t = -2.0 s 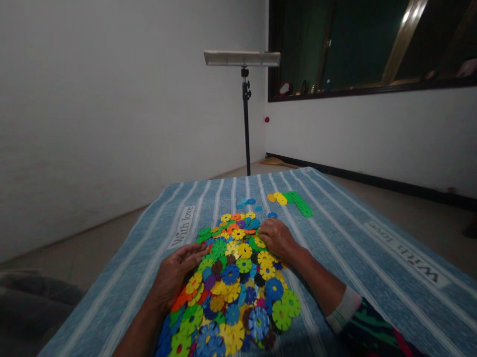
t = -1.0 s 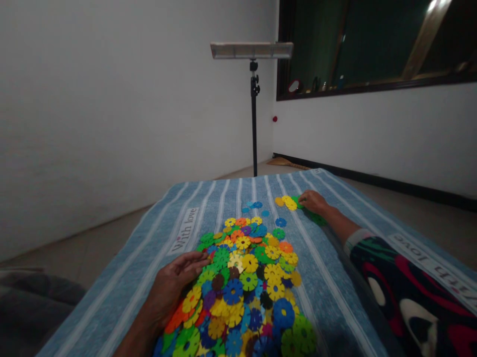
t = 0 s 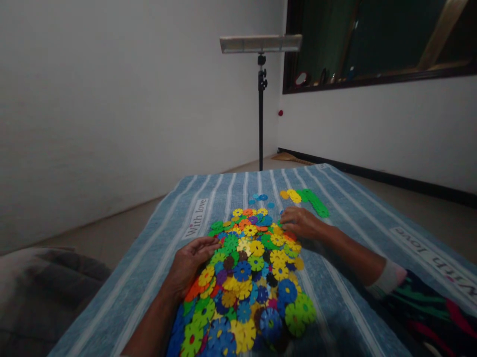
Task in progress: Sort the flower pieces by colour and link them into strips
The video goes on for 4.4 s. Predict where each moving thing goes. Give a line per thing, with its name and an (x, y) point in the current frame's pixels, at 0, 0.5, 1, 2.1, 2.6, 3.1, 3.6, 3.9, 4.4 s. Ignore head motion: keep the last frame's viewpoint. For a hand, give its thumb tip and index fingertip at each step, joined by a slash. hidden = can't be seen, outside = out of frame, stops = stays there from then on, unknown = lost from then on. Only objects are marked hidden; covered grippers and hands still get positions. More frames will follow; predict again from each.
green flower piece: (276, 230) (276, 230) (269, 238) (309, 190) (304, 196) (305, 196) hidden hidden hidden
right hand: (283, 226)/(282, 232) (281, 239)/(278, 242) (278, 245)/(278, 253) (309, 192)/(305, 194) (305, 196)/(302, 198) (308, 195)/(304, 199) (298, 209)/(295, 212) (282, 227)/(282, 232) (244, 249)/(242, 242)

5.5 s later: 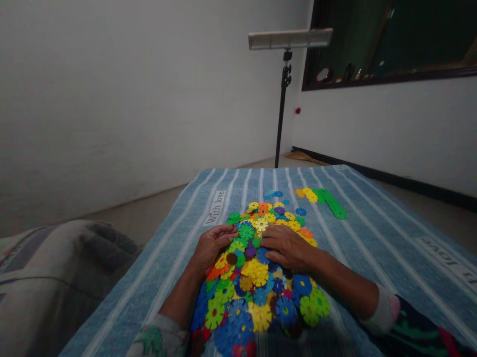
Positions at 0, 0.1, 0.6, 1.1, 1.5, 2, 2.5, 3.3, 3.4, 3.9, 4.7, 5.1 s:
green flower piece: hidden hidden (280, 227) (277, 225) (286, 219) (323, 194) (323, 197) hidden hidden hidden hidden hidden
green flower piece: hidden hidden hidden hidden hidden hidden hidden hidden hidden hidden (249, 237) (324, 197)
right hand: (264, 258)/(261, 254) (269, 250)/(268, 249) (284, 234)/(283, 237) (280, 226)/(284, 231) (289, 217)/(287, 219) (324, 194)/(319, 195) (325, 194)/(321, 198) (321, 201)/(315, 203) (316, 203)/(313, 206) (261, 255)/(258, 259) (253, 246)/(252, 252) (322, 199)/(319, 203)

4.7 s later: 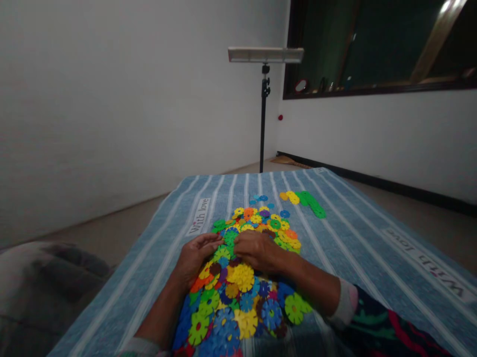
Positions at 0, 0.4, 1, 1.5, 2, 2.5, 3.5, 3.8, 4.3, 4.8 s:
green flower piece: (235, 245) (307, 200) (306, 200) (306, 202) hidden hidden hidden hidden hidden hidden
green flower piece: hidden hidden hidden hidden (275, 224) (275, 224) (275, 224) (275, 224) (278, 223) (323, 210)
right hand: (239, 254)/(239, 260) (304, 202)/(302, 205) (307, 199)/(307, 205) (308, 201)/(306, 204) (285, 226)/(287, 232) (281, 246)/(281, 254) (286, 229)/(281, 228) (279, 227)/(268, 225) (279, 224)/(277, 230) (327, 209)/(321, 209)

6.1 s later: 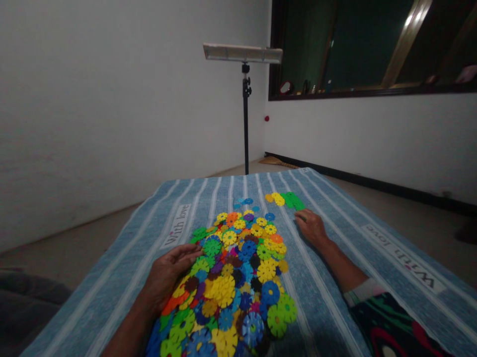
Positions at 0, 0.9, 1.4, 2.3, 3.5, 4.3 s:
yellow flower piece: (271, 229) (271, 229) (272, 231) (283, 202) (275, 199) hidden
right hand: (297, 217)/(292, 217) (271, 230)/(277, 236) (271, 232)/(276, 233) (286, 200)/(285, 202) (277, 205)/(276, 207) (262, 221)/(263, 222)

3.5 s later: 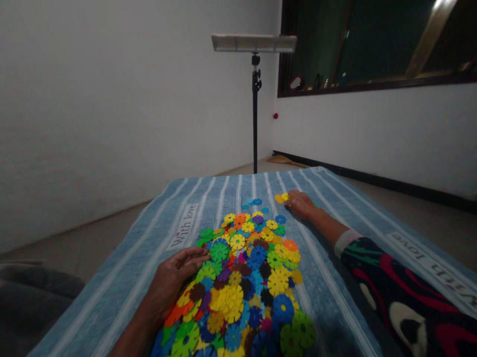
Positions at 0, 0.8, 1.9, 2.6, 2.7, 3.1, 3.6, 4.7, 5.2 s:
yellow flower piece: (272, 224) (272, 222) (295, 200) (294, 205) (294, 205) (294, 205) (294, 205) hidden hidden
yellow flower piece: hidden hidden hidden (269, 234) (269, 234) (269, 234) (270, 235) (284, 200) (284, 203)
right hand: (288, 206)/(287, 209) (272, 223)/(273, 224) (298, 202)/(294, 200) (289, 233)/(286, 238) (287, 236)/(285, 240) (274, 235)/(273, 235) (273, 237)/(273, 234) (285, 199)/(282, 200) (283, 206)/(281, 206)

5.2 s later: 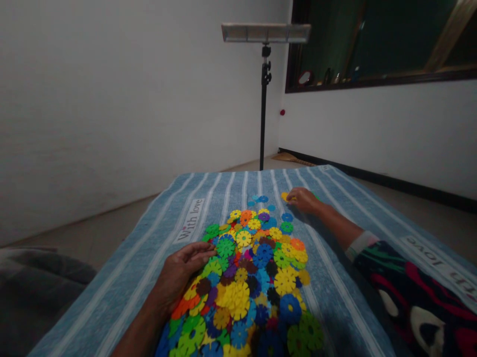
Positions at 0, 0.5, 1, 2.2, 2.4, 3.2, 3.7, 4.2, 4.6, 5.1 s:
yellow flower piece: (285, 240) (287, 237) (292, 211) (289, 199) (289, 197) hidden hidden hidden hidden hidden
yellow flower piece: hidden hidden hidden (276, 233) (276, 233) (298, 205) stops
right hand: (290, 203)/(287, 204) (286, 241)/(283, 237) (291, 216)/(288, 220) unknown

